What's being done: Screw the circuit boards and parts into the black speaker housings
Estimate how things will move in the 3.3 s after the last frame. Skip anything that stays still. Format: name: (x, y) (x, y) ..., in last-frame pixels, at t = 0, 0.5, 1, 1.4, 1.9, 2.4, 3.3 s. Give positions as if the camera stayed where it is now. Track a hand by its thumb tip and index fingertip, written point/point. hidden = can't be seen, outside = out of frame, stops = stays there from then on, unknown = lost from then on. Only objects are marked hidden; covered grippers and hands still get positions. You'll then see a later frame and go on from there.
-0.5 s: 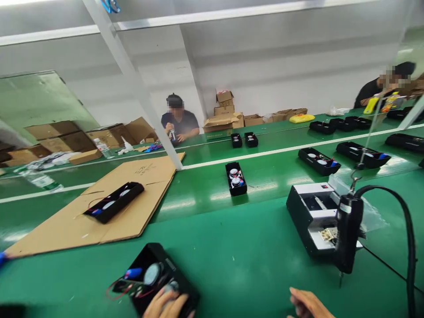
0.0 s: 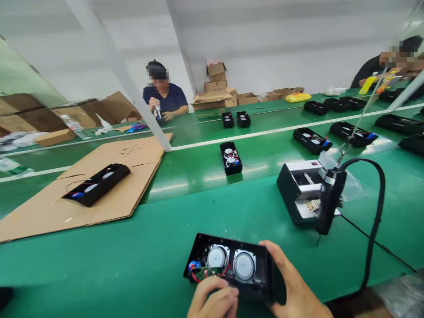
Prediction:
black speaker housing: (229, 268) (256, 260) (257, 260) (256, 259) (256, 261) (257, 251) (252, 247)
right hand: (268, 295)/(266, 245) (304, 275)/(291, 239) (268, 286)/(255, 283) (270, 276)/(260, 279) (270, 287)/(259, 286) (260, 287)/(253, 271) (253, 264)/(247, 252)

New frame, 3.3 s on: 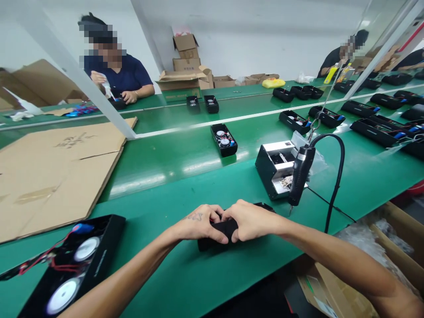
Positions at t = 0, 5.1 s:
black electric screwdriver: (301, 176) (315, 153)
left hand: (227, 243)/(212, 237) (237, 246)/(236, 235)
right hand: (234, 242)/(229, 233) (290, 160)/(299, 159)

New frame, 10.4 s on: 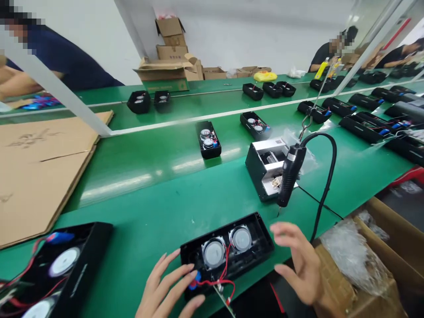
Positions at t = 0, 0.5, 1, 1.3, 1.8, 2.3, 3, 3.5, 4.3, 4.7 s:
black speaker housing: (227, 250) (226, 247) (224, 248) (226, 248) (226, 247) (227, 246) (221, 234) (220, 231) (217, 232) (215, 231)
right hand: (271, 263)/(268, 240) (241, 282)/(236, 279) (231, 263)/(225, 271) (223, 275)/(220, 278) (234, 275)/(222, 283) (230, 273)/(224, 270) (221, 246)/(212, 237) (215, 250)/(212, 234) (213, 249)/(213, 232) (210, 247)/(212, 230)

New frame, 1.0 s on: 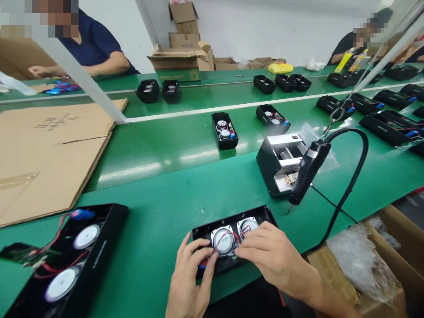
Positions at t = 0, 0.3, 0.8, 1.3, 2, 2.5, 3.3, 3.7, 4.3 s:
black speaker housing: (235, 238) (236, 239) (236, 238) (236, 237) (231, 225) (230, 222) (227, 223) (225, 222) (232, 229)
left hand: (210, 255)/(212, 255) (220, 269)/(222, 263) (218, 262)/(227, 259) (222, 258)/(226, 248) (222, 242)/(219, 219) (219, 236)/(214, 213) (219, 234)/(215, 216) (218, 230)/(212, 209) (215, 247)/(216, 228)
right hand: (242, 254)/(235, 261) (232, 264)/(228, 267) (243, 265)/(230, 272) (239, 263)/(232, 260) (231, 237)/(221, 227) (224, 240)/(221, 224) (222, 239)/(223, 222) (220, 237)/(222, 220) (230, 240)/(224, 227)

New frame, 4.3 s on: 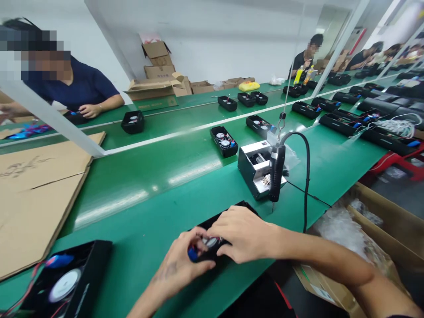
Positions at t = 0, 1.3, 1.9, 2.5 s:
black electric screwdriver: (276, 173) (283, 160) (315, 143) (304, 142)
black speaker housing: (220, 237) (226, 239) (230, 234) (230, 234)
left hand: (208, 260)/(206, 241) (222, 257)/(220, 252) (229, 253)/(226, 252) (227, 253)/(224, 252)
right hand: (218, 247)/(212, 236) (264, 172)/(270, 167) (284, 150)/(292, 136) (278, 149)/(284, 136)

